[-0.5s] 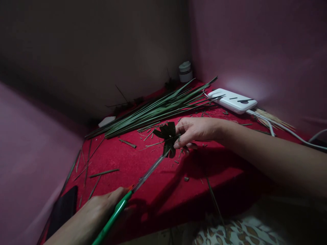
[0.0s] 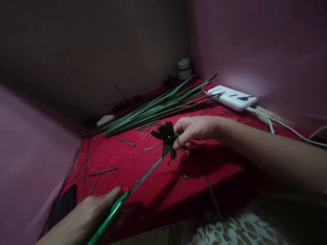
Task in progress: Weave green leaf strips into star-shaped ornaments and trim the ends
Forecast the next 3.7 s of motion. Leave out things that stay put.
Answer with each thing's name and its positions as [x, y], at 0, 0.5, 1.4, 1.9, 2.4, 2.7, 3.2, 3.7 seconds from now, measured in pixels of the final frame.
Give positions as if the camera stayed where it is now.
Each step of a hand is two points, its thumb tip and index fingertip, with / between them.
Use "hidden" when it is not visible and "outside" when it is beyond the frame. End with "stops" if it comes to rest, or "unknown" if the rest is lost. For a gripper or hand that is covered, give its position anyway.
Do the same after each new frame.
scissors with green and orange handles: hidden hidden [135, 141] [118, 149] stops
woven green leaf star ornament: [168, 140] [168, 119] [171, 110] [163, 110] [167, 127] [170, 124] [171, 125] [173, 125]
right hand: [176, 150]/[175, 153] [167, 128]/[168, 133] [167, 114]/[164, 124] [166, 124]/[157, 119] [169, 121]/[168, 122] [169, 124]/[168, 121] [169, 125]/[168, 125] [172, 126]/[171, 124]

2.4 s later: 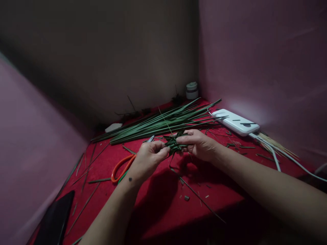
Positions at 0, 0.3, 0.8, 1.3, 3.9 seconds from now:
woven green leaf star ornament: [174, 144] [177, 141] [178, 142] [180, 143] [190, 135]
left hand: [171, 147]/[165, 157] [166, 140]/[169, 148] [170, 147]/[170, 148] [167, 142]/[168, 144] unknown
right hand: [177, 139]/[176, 139] [177, 141]/[175, 138] [177, 142]/[176, 142] [179, 143]/[178, 141] [188, 136]/[189, 131]

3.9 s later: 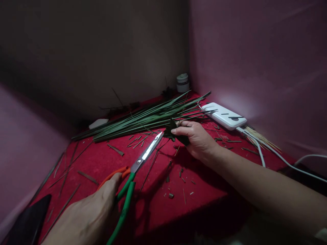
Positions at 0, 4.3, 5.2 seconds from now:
woven green leaf star ornament: [175, 131] [173, 133] [167, 129]
right hand: [172, 132]/[174, 127] [172, 129]/[175, 128] [166, 131]/[167, 130]

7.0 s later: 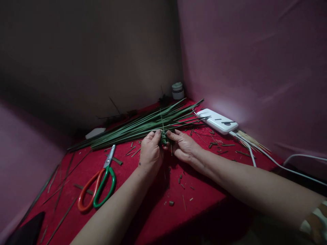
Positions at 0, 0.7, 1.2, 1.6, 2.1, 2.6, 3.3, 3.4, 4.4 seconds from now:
woven green leaf star ornament: [165, 137] [165, 141] [141, 114] [146, 119] [162, 118] [151, 144] [155, 145] [155, 143] [152, 129]
left hand: [165, 129]/[163, 132] [161, 137]/[158, 141] [145, 124]/[139, 126] [152, 129]/[146, 129] [179, 148]/[177, 150] [142, 141]/[143, 140] [126, 140]/[129, 142] [117, 142]/[120, 142] unknown
right hand: [165, 131]/[167, 130] [168, 129]/[167, 131] [172, 128]/[171, 126] [161, 136]/[157, 131] [163, 118]/[169, 120] [151, 144]/[152, 142] [151, 144]/[153, 143] [152, 143]/[154, 142] [148, 134]/[157, 123]

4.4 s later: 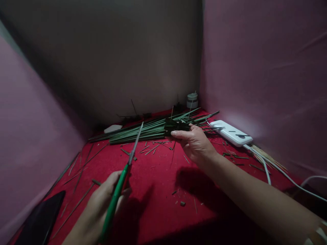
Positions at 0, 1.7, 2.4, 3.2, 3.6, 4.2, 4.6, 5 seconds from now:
scissors with green and orange handles: hidden [152, 166] [150, 166] hidden hidden [145, 172] [138, 170] [145, 168]
woven green leaf star ornament: [175, 129] [182, 128] [182, 130] stops
right hand: [172, 132]/[179, 125] [179, 133]/[186, 128] [177, 135]/[182, 133] [176, 137]/[181, 132] [176, 138]/[182, 132] [176, 138]/[182, 132] [177, 135]/[183, 133] [178, 135]/[184, 130]

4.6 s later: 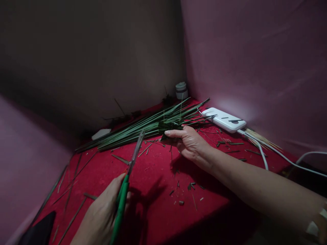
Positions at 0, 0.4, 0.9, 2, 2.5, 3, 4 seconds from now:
scissors with green and orange handles: [126, 179] [134, 176] [142, 174] [144, 177] [143, 179] [146, 179] [146, 181]
left hand: [129, 195]/[131, 180] [135, 194]/[139, 183] [139, 193]/[143, 177] [146, 195]/[148, 181] [147, 196]/[148, 184] [144, 199]/[147, 183] [141, 200]/[146, 188]

